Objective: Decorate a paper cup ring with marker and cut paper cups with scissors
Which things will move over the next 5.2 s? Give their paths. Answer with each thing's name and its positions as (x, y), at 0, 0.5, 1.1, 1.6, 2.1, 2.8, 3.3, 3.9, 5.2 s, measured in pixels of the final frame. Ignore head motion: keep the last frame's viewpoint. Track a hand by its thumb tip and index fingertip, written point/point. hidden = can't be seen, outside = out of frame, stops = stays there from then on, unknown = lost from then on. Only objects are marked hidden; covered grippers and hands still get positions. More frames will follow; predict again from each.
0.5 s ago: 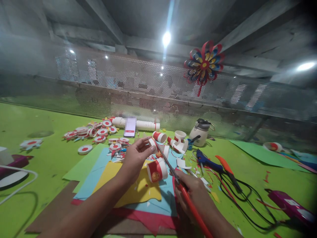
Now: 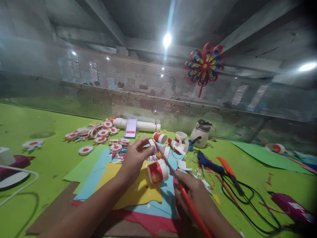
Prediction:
right hand: (181, 191)/(173, 188) (181, 190)/(175, 189) (179, 190)/(174, 189) (181, 190)/(173, 187) (180, 191)/(171, 184) (181, 189)/(171, 182) (181, 190)/(175, 190) (182, 190)/(173, 186) (181, 190)/(171, 182)

